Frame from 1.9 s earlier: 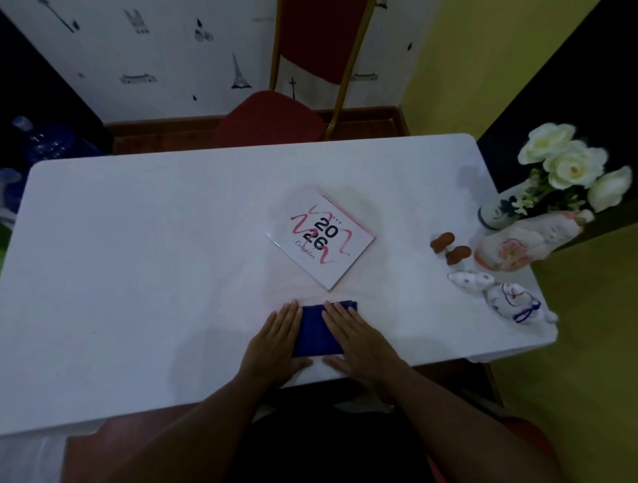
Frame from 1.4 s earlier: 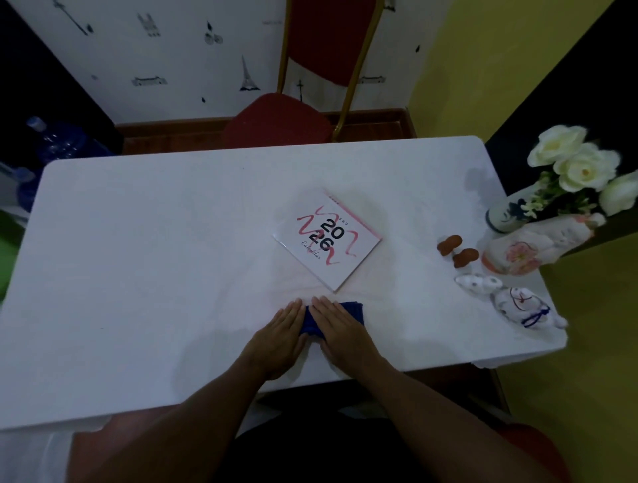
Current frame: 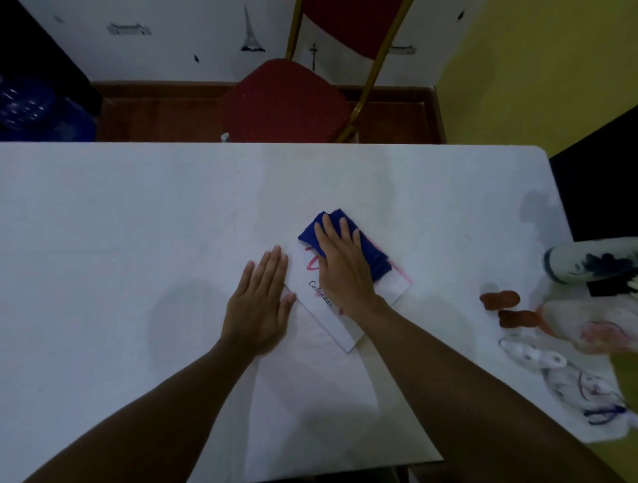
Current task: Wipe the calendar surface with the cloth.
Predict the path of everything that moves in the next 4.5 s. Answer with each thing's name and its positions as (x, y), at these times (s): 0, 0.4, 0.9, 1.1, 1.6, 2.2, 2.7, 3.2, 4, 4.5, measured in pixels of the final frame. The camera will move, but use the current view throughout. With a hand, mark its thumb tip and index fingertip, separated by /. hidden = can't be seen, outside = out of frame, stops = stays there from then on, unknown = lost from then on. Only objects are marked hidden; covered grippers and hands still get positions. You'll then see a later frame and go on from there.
blue cloth: (345, 246) (341, 278) (342, 271) (352, 303) (368, 266) (367, 297) (356, 316) (351, 258) (343, 315) (335, 260)
right hand: (323, 255)/(322, 222) (324, 299)/(313, 272) (322, 284)/(314, 260) (333, 321)/(321, 295) (343, 269)/(338, 243) (348, 300)/(334, 279) (340, 332)/(324, 308) (329, 266)/(322, 241) (356, 275)/(358, 250) (323, 273)/(313, 246)

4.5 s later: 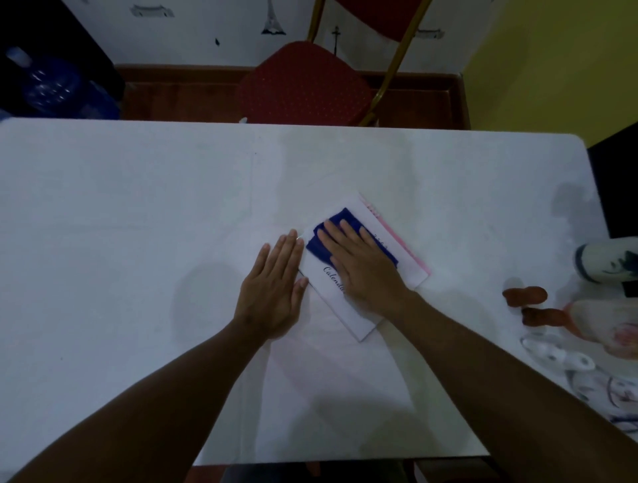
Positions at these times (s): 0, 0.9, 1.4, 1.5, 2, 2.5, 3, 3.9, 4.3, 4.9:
blue cloth: (351, 246) (356, 229) (390, 276) (372, 255) (358, 297) (355, 240) (378, 259) (395, 269) (360, 335) (361, 355)
left hand: (301, 275)/(295, 240) (301, 275)/(295, 241) (301, 275)/(295, 239) (301, 275)/(295, 240) (300, 276)/(294, 240) (298, 276)/(295, 241) (300, 276)/(296, 240) (299, 276)/(293, 241) (299, 276)/(294, 237) (342, 326)/(342, 312)
right hand: (338, 259)/(328, 231) (345, 238)/(333, 213) (373, 285)/(362, 258) (355, 259)/(343, 233) (345, 314)/(328, 287) (342, 251)/(328, 223) (370, 272)/(347, 249) (386, 284)/(370, 255) (349, 356)/(328, 330) (387, 343)/(386, 337)

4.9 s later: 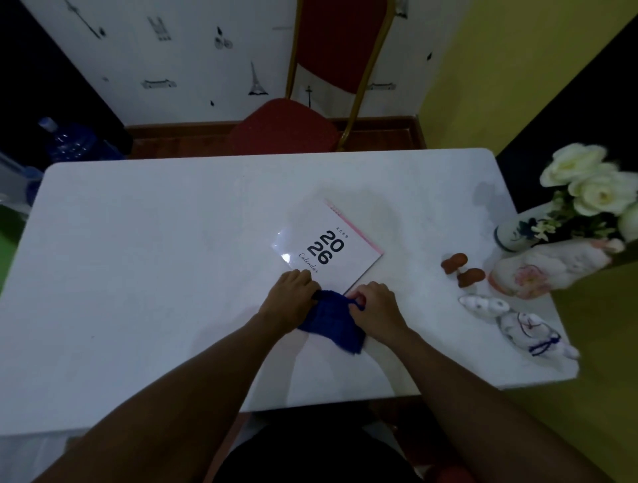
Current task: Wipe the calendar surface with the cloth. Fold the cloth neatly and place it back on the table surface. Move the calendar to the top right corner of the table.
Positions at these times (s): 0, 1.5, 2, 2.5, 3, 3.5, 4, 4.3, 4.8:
blue cloth: (333, 319) (325, 348) stops
left hand: (315, 295)/(316, 287) (292, 323)/(300, 299) (289, 253)/(289, 236) (293, 244)/(288, 226) (280, 216)/(271, 219) (278, 243)/(286, 241) (290, 265)/(296, 246) (276, 277)/(282, 252) (277, 279)/(278, 250)
right hand: (351, 306)/(351, 302) (346, 318)/(345, 298) (358, 285)/(368, 274) (359, 280)/(364, 266) (361, 255)/(370, 241) (363, 260)/(375, 240) (361, 276)/(356, 254) (370, 276)/(363, 258) (371, 279)/(364, 258)

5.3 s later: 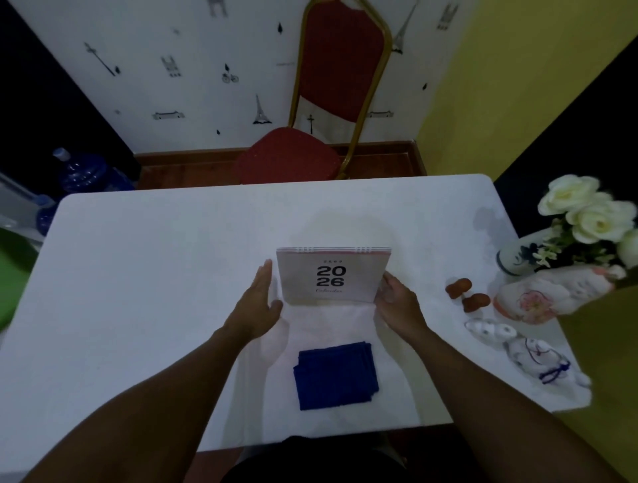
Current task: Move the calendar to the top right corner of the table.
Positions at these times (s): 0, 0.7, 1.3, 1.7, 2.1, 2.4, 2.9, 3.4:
white 2026 desk calendar: (333, 275) (351, 262) (445, 227) (459, 238) (459, 239) (458, 240) (466, 241) (469, 241)
left hand: (286, 298)/(272, 257) (324, 274)/(318, 235) (414, 224)/(416, 192) (436, 228)/(428, 201) (430, 242)/(419, 205) (423, 250)/(417, 212) (432, 248)/(430, 213) (435, 250)/(432, 212)
right hand: (374, 289)/(379, 269) (386, 288)/(391, 254) (472, 262)/(490, 231) (481, 276)/(501, 247) (478, 287)/(500, 258) (482, 289)/(499, 263) (488, 290)/(508, 264) (487, 289)/(511, 267)

